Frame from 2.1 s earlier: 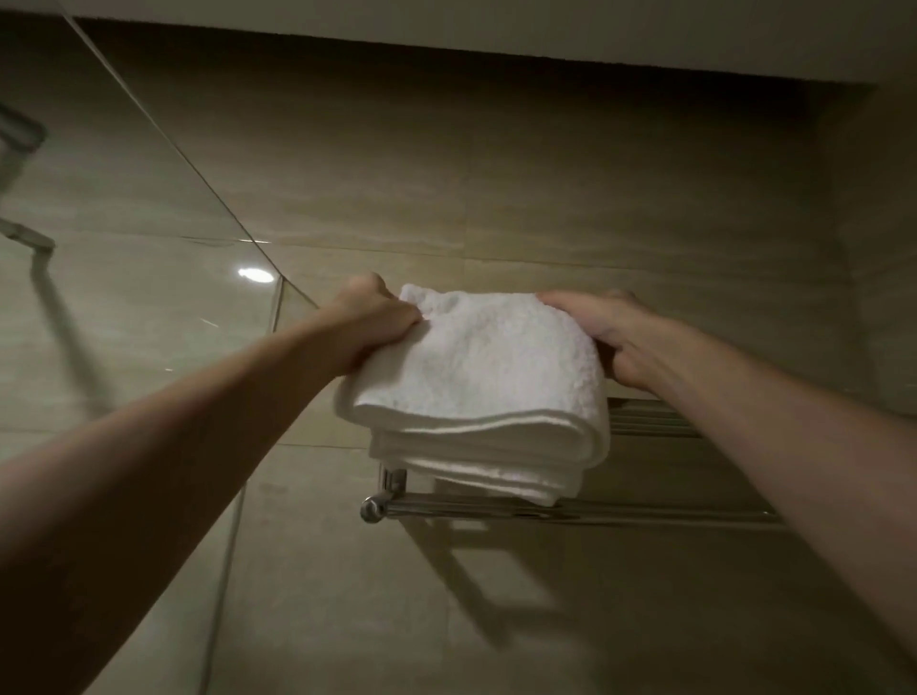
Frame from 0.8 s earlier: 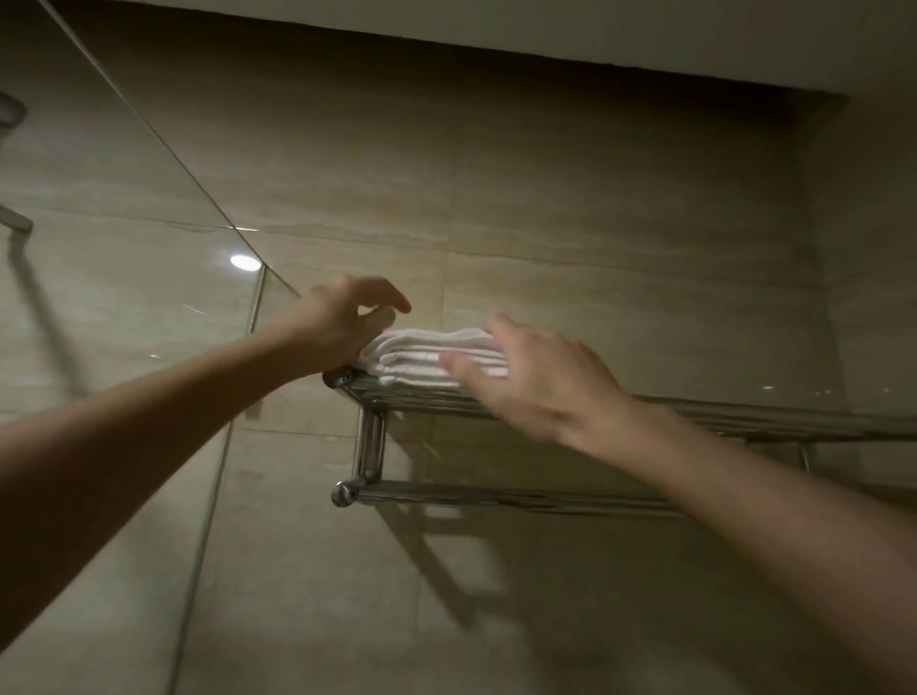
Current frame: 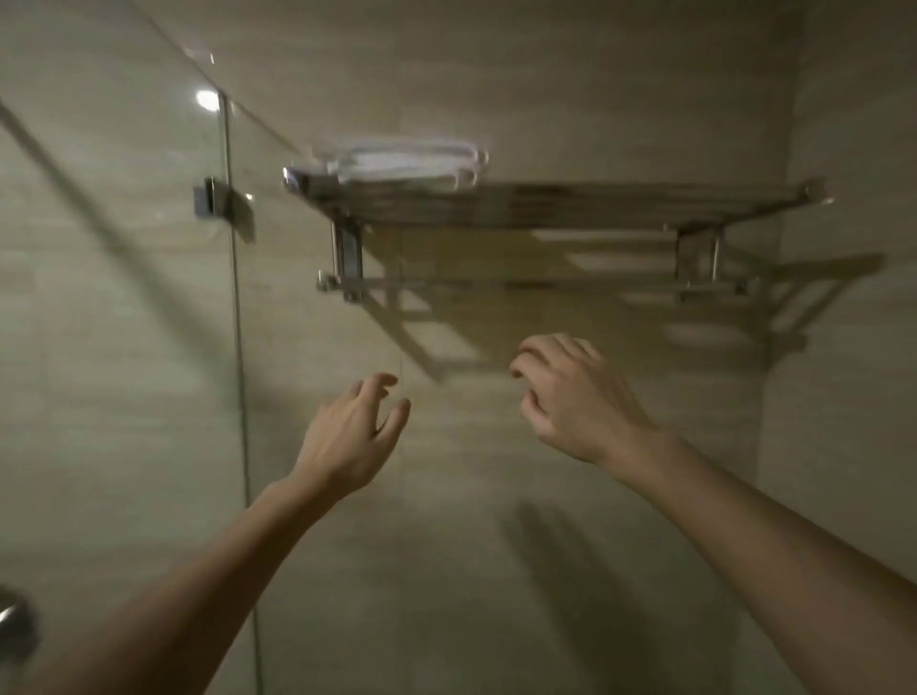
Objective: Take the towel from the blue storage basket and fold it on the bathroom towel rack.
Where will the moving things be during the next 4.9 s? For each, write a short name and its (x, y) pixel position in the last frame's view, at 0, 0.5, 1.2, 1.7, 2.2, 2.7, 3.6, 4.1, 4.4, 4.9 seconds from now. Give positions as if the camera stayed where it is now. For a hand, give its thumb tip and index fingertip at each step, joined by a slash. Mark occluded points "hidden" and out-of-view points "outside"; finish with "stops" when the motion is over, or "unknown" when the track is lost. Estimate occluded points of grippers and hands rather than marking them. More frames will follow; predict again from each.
left hand: (408, 398)/(397, 379) outside outside unknown
right hand: (533, 395)/(526, 380) outside unknown

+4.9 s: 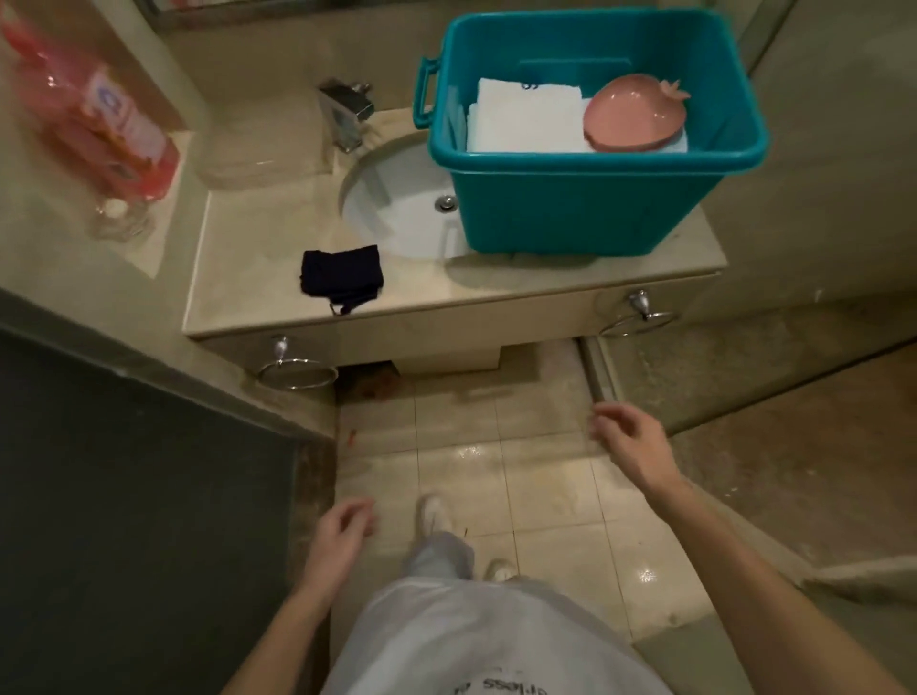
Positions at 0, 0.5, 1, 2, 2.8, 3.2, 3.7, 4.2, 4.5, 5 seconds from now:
white towel with blue logo: (527, 118) (527, 118) (527, 118) (529, 149) (535, 111) (539, 26) outside outside hidden hidden
left hand: (370, 515)/(379, 507) (448, 124)/(461, 114) (510, 77)/(495, 64) (515, 87)/(507, 90) (496, 67)/(498, 61) outside outside unknown
right hand: (601, 422)/(592, 413) (615, 136)/(606, 122) (576, 94)/(578, 86) (559, 116)/(571, 99) (576, 69)/(571, 59) outside outside unknown

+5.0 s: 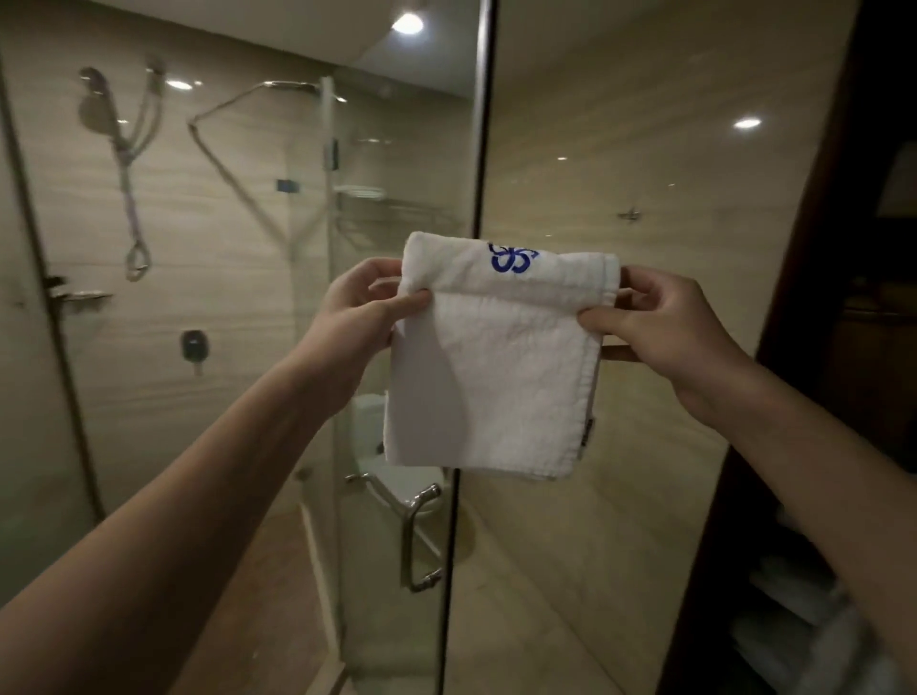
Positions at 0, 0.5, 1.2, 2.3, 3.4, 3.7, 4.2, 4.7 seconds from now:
white towel with blue logo: (497, 355) (605, 310) (714, 290) (561, 247) (437, 221) (423, 216) (405, 228) (371, 191)
left hand: (425, 300)/(424, 282) (547, 246)/(543, 234) (678, 249)/(676, 238) (536, 220)/(531, 216) (412, 199)/(406, 193) (399, 194)/(394, 189) (383, 214)/(381, 211) (352, 167)/(348, 164)
right hand: (582, 318)/(577, 289) (684, 259)/(693, 245) (772, 259)/(784, 249) (581, 224)/(583, 221) (446, 202)/(449, 199) (433, 197)/(435, 194) (413, 213)/(414, 210) (383, 174)/(385, 171)

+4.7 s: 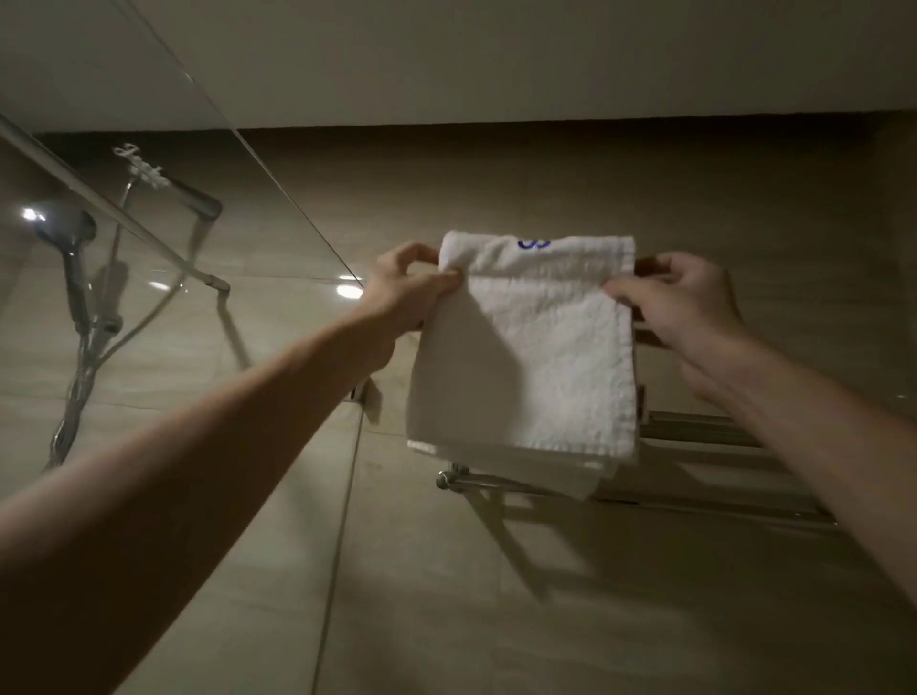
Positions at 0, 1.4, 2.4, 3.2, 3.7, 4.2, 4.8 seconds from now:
left hand: (461, 271)/(451, 265) (491, 329)/(474, 339) outside/(806, 683) unknown
right hand: (601, 287)/(614, 275) (553, 306)/(585, 308) outside unknown

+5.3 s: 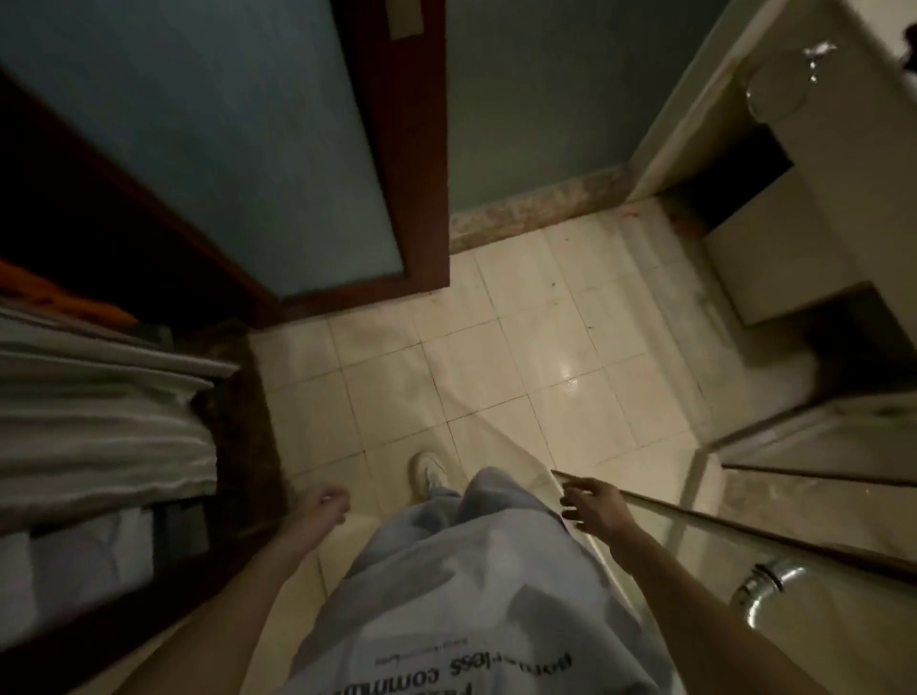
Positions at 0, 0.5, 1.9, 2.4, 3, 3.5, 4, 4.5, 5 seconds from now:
left hand: (346, 495)/(351, 497) (426, 286)/(430, 288) outside outside outside outside outside outside outside
right hand: (570, 498)/(565, 500) (569, 417)/(562, 421) outside outside outside outside outside outside outside

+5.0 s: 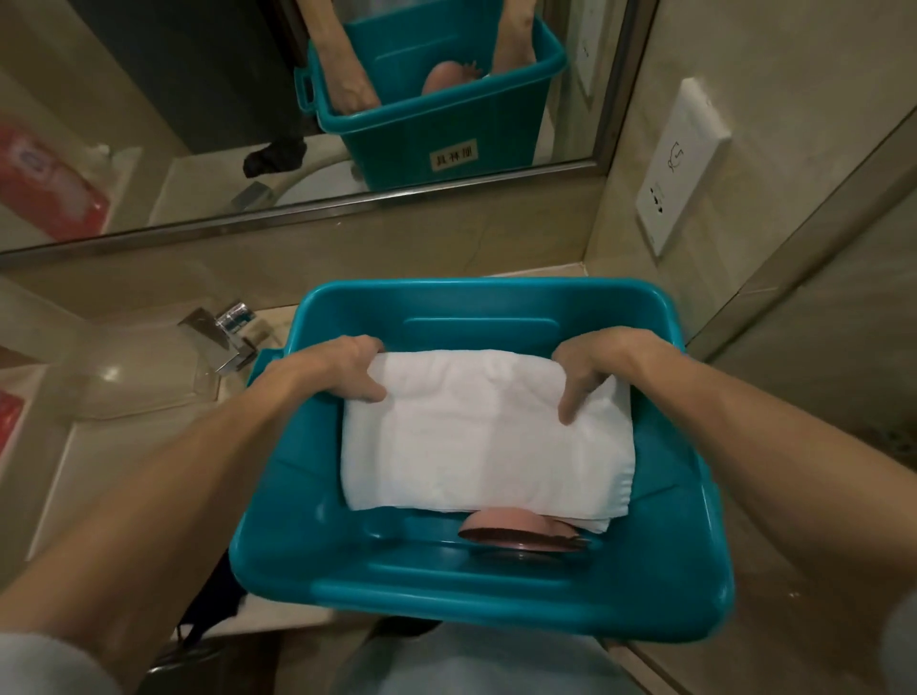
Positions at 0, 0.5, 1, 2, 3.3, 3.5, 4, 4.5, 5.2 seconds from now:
large plain white towel: (487, 433) (479, 405) (430, 263) hidden hidden hidden hidden hidden hidden
left hand: (383, 390)/(380, 360) (356, 392)/(357, 358) (232, 192)/(225, 178) unknown
right hand: (564, 429)/(569, 402) (581, 376)/(578, 325) (623, 170)/(662, 154) unknown

